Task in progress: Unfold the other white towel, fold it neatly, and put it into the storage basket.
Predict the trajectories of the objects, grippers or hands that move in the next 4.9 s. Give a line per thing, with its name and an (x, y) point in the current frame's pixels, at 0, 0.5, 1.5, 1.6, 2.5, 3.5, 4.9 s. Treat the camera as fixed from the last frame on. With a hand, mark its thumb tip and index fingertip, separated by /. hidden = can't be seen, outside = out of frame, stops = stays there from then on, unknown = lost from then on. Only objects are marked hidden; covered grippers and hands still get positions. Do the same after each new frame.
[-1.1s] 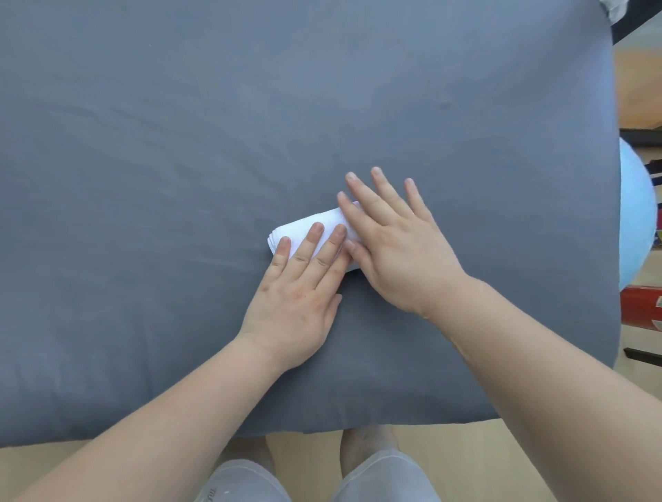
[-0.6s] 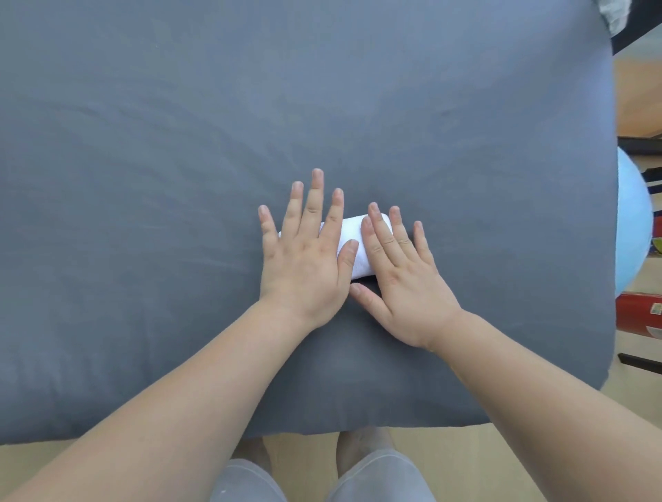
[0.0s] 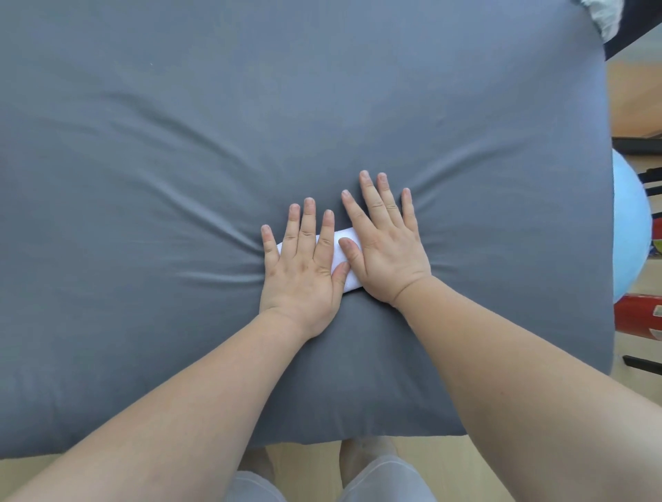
folded white towel: (333, 262) (365, 302) hidden hidden outside outside outside
left hand: (342, 257)/(322, 214) (342, 306)/(319, 293) unknown
right hand: (344, 237)/(349, 196) (383, 302)/(377, 273) unknown

